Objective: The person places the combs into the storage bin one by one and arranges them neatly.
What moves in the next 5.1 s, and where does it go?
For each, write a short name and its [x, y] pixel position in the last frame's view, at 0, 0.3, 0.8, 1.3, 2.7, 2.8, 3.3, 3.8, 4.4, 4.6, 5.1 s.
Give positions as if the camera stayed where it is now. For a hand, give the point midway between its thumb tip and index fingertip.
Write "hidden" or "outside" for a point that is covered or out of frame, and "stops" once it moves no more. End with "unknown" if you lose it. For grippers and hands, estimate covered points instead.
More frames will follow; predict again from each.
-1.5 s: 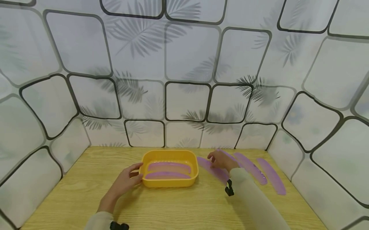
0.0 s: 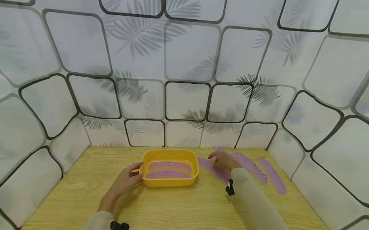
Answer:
translucent purple comb: [214, 169] [214, 169] [215, 168] [216, 166] [219, 162] [219, 162] [218, 160] [216, 160] [210, 160] [207, 160] [200, 160]
right hand: [211, 163] [209, 166] [212, 163] [213, 159] [215, 154] [215, 154] [214, 152] [211, 151] [204, 152] [201, 152] [194, 153]

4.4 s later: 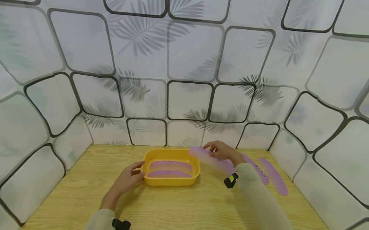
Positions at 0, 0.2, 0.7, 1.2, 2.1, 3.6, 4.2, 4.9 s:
translucent purple comb: [212, 160] [208, 160] [202, 160] [197, 159] [190, 161] [177, 163] [172, 166] [170, 169]
right hand: [206, 152] [202, 151] [196, 153] [191, 152] [185, 154] [172, 157] [169, 161] [167, 164]

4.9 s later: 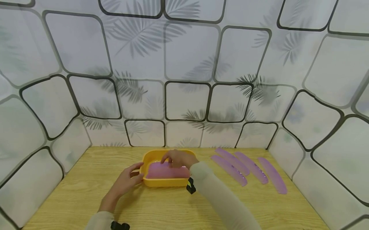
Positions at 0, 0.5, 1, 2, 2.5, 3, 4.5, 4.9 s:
right hand: [166, 165] [166, 166] [168, 167] [170, 168] [172, 163] [181, 160] [217, 162] [222, 164]

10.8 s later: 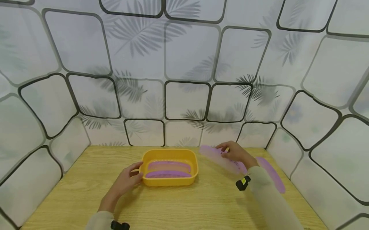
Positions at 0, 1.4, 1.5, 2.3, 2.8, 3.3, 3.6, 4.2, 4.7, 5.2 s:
translucent purple comb: [223, 159] [203, 156] [202, 156] [193, 157] [189, 158] [185, 158] [182, 158] [178, 157] [175, 158] [172, 161]
right hand: [218, 151] [201, 149] [200, 150] [191, 151] [186, 151] [182, 152] [180, 152] [175, 151] [172, 153] [170, 155]

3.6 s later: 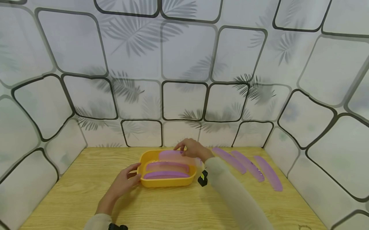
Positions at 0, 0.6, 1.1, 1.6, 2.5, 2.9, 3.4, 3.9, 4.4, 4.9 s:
translucent purple comb: [180, 158] [176, 157] [173, 158] [170, 161] [167, 165] stops
right hand: [177, 153] [172, 151] [170, 153] [168, 156] [167, 160] [168, 160] [168, 159] [175, 155] [190, 152] [204, 153]

